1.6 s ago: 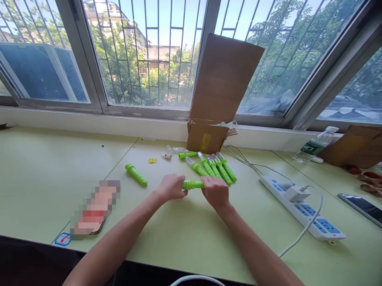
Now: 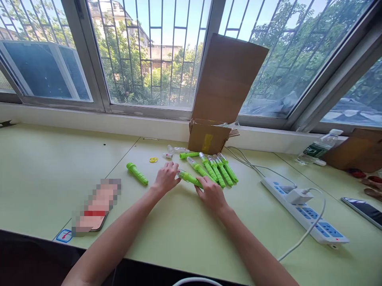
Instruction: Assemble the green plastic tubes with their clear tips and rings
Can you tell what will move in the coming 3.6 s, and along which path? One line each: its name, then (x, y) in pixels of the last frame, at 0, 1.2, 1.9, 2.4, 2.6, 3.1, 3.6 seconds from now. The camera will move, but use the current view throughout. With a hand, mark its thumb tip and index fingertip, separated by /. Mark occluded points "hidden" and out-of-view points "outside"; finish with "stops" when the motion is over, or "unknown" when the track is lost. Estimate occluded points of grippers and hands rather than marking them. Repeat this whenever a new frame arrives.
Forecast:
green plastic tube with clear tip: (190, 178) (195, 173) stops
left hand: (179, 177)/(178, 169) (180, 181)/(175, 182) (178, 176)/(174, 177) (180, 168)/(178, 166) (180, 162)/(181, 156) stops
right hand: (198, 185)/(196, 180) (203, 185)/(200, 177) (198, 183)/(200, 188) (194, 191)/(197, 198) stops

